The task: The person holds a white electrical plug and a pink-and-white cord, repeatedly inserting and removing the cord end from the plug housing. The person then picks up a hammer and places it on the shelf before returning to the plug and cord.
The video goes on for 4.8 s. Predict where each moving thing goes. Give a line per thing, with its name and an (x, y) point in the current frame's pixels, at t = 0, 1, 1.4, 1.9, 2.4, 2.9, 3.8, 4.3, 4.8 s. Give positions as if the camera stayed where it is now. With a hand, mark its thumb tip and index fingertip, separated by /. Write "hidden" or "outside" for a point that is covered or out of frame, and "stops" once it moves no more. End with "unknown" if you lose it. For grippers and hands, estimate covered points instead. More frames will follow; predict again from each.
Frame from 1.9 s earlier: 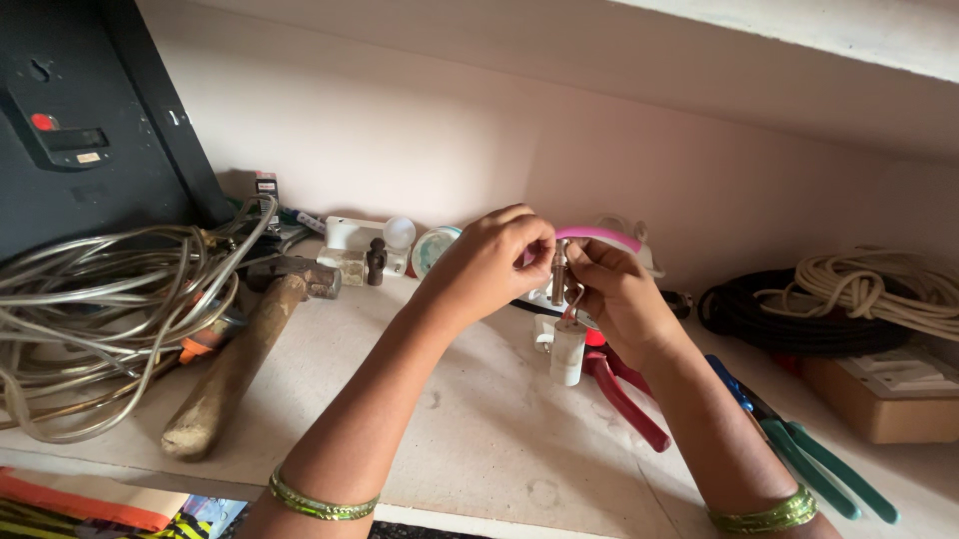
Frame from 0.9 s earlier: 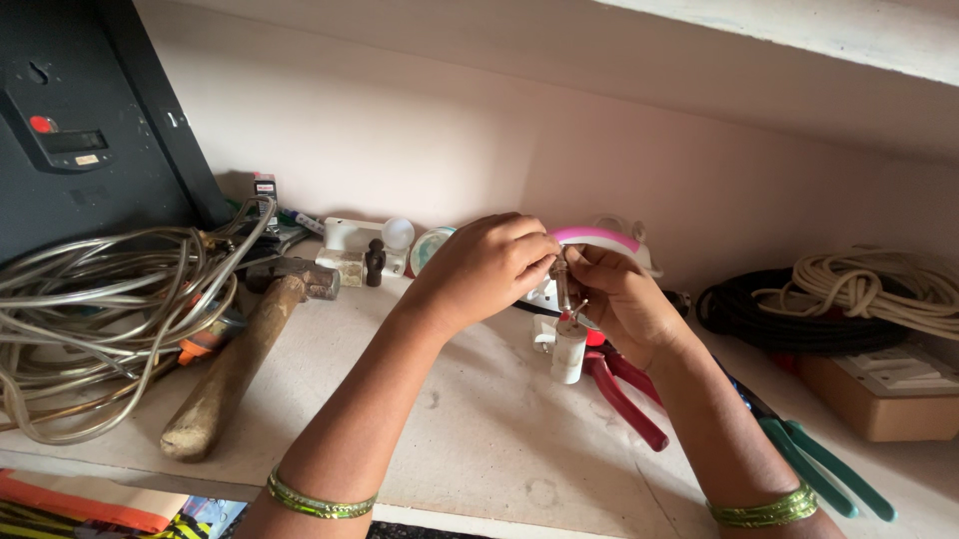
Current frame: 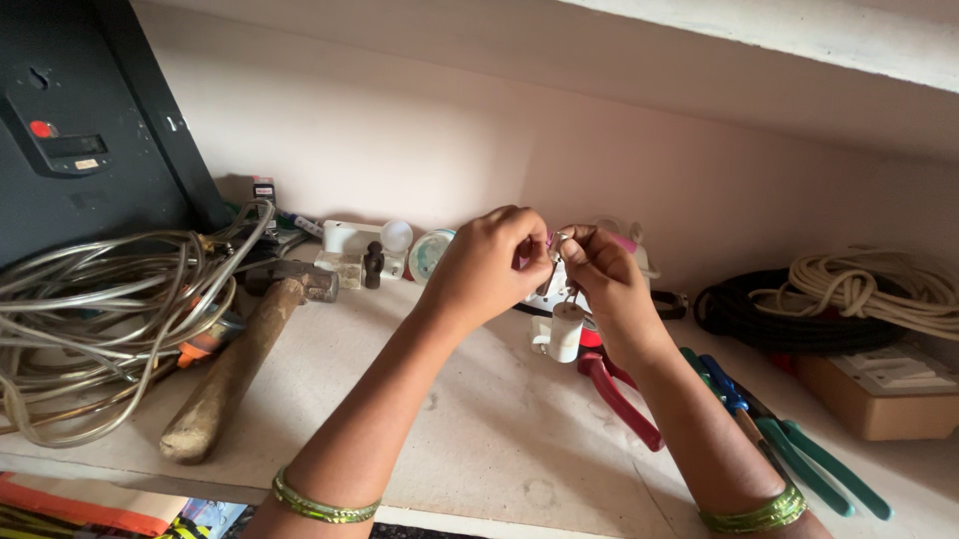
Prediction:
white cylindrical capacitor with wire leads: (565, 332) (571, 340) (544, 340) (555, 339) (558, 331) (571, 322) (562, 321) (563, 321) (536, 330)
small metal connector pin: (551, 266) (547, 275) (540, 270) (549, 256) (561, 248) (564, 251) (559, 232) (556, 239) (548, 237)
left hand: (546, 253)/(535, 245) (540, 254)/(535, 254) (534, 252)/(526, 249) (543, 253)/(531, 247) (546, 247)/(540, 240) (551, 249)/(546, 239) (545, 229)/(545, 219) (544, 243)/(564, 223) (527, 233)/(551, 219)
right hand: (567, 240)/(555, 242) (560, 253)/(551, 252) (560, 259)/(547, 247) (548, 271)/(546, 251) (556, 262)/(564, 239) (558, 258)/(571, 241) (572, 244)/(578, 238) (571, 251)/(579, 248) (565, 247)/(565, 237)

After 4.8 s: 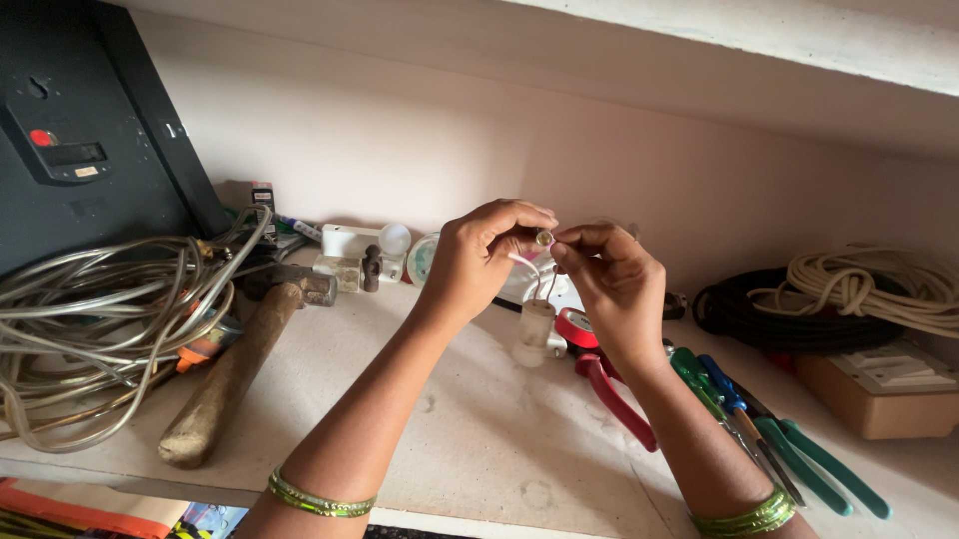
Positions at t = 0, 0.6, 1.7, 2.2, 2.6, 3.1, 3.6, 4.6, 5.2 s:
white cylindrical capacitor with wire leads: (533, 332) (541, 344) (540, 347) (539, 336) (536, 334) (581, 343) (587, 342) (574, 334) (559, 334)
small metal connector pin: (544, 240) (544, 245) (540, 241) (556, 245) (551, 244) (542, 242) (541, 239) (523, 236) (506, 244)
left hand: (524, 235)/(547, 222) (514, 246)/(546, 230) (506, 257)/(534, 233) (568, 262)/(550, 242) (569, 263)/(551, 235) (545, 253)/(542, 238) (543, 253)/(542, 237) (527, 230)/(533, 221) (525, 242)/(515, 243)

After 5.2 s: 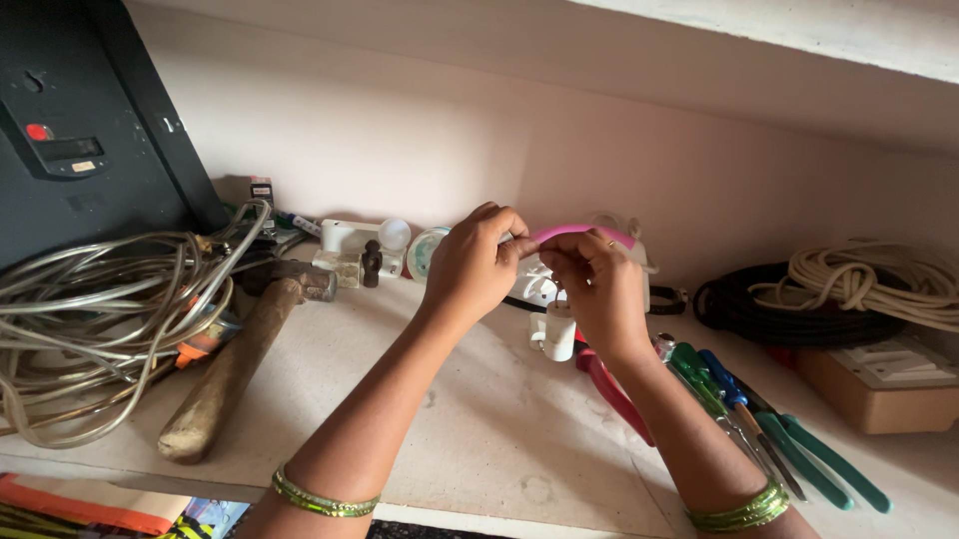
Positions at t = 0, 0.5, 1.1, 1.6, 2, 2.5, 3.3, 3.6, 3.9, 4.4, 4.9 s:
white cylindrical capacitor with wire leads: (559, 331) (566, 339) (584, 328) (592, 327) (587, 330) (584, 322) (510, 278) (488, 294) (480, 315) (480, 319) (480, 322)
small metal connector pin: (506, 240) (462, 212) (487, 268) (499, 296) (508, 314) stops
left hand: (525, 239)/(516, 239) (488, 210)/(476, 207) (517, 284)/(512, 265) (498, 295)/(503, 291) (501, 307)/(511, 297) (514, 267)/(521, 260) (538, 238)/(547, 252) (546, 256)/(548, 274) (543, 279)/(538, 302) (540, 295)/(541, 308) (548, 305)/(543, 316)
right hand: (552, 257)/(553, 250) (563, 252)/(566, 244) (595, 242)/(597, 234) (600, 243)/(599, 237) (593, 245)/(591, 237) (596, 241)/(594, 221) (593, 227)/(603, 204) (581, 237)/(580, 225) (573, 267)/(578, 256) (581, 288)/(579, 263) (583, 290)/(579, 277)

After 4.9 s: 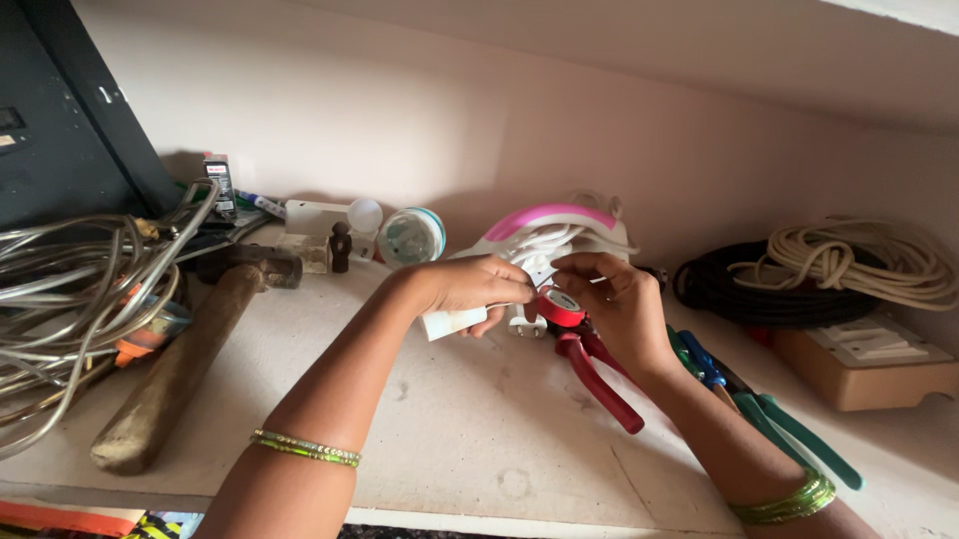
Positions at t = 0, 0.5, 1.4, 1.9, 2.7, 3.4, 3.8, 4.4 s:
white cylindrical capacitor with wire leads: (454, 319) (464, 343) (472, 330) (478, 322) (477, 316) (476, 311) (470, 315) (462, 312)
left hand: (529, 298)/(524, 310) (548, 294)/(547, 297) (549, 268)/(547, 260) (550, 259)/(557, 264) (554, 267)/(557, 260) (557, 257)/(563, 254) (560, 263)/(562, 260) (559, 256)/(557, 253)
right hand: (567, 280)/(562, 267) (567, 275)/(570, 269) (589, 253)/(589, 268) (584, 271)/(576, 261) (577, 260)/(569, 283) (584, 261)/(581, 252) (582, 263)/(578, 250) (589, 246)/(574, 275)

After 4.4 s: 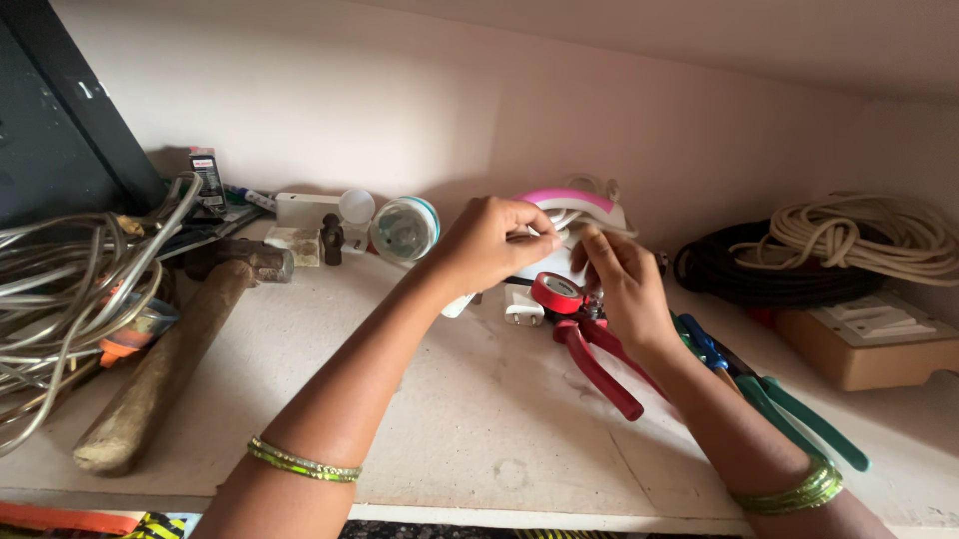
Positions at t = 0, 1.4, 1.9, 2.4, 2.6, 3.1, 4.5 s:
white cylindrical capacitor with wire leads: (457, 304) (468, 312) (470, 310) (474, 312) (471, 310) (463, 309) (481, 311)
left hand: (555, 243)/(553, 241) (560, 267)/(554, 264) (562, 246)/(556, 249) (547, 257)/(557, 259) (554, 249)/(553, 254) (565, 247)/(559, 246) (554, 248)/(548, 244)
right hand: (588, 232)/(573, 263) (581, 244)/(586, 247) (605, 240)/(607, 227) (580, 255)/(576, 240) (584, 256)/(576, 242) (589, 235)/(578, 270) (574, 251)/(577, 231)

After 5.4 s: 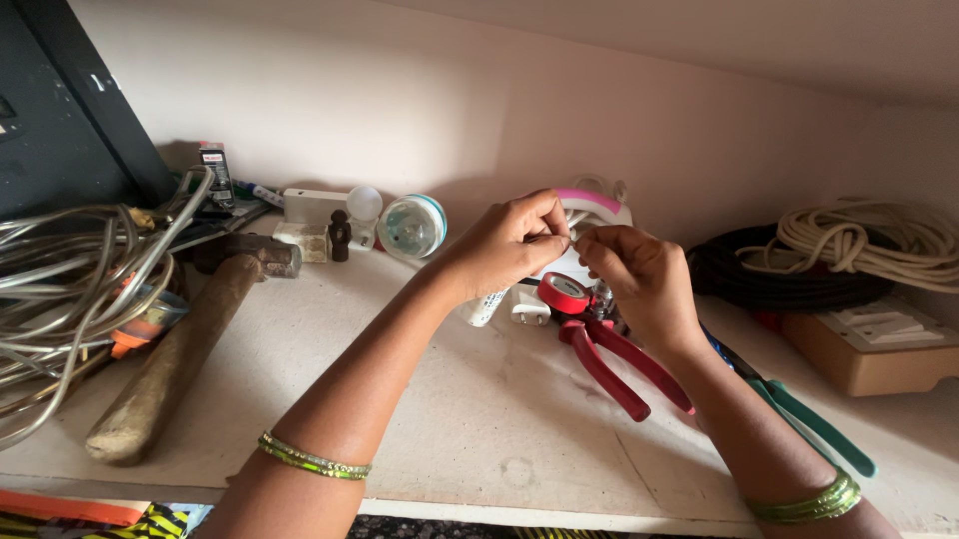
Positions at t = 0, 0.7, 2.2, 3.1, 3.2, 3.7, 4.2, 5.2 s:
left hand: (564, 243)/(554, 243) (576, 257)/(568, 253) (560, 261)/(557, 259) stops
right hand: (591, 251)/(582, 243) (587, 241)/(580, 259) (589, 256)/(584, 247) (582, 262)/(582, 244) (586, 259)/(583, 245) (582, 254)/(583, 244) (591, 254)/(589, 267) (575, 259)/(582, 247)

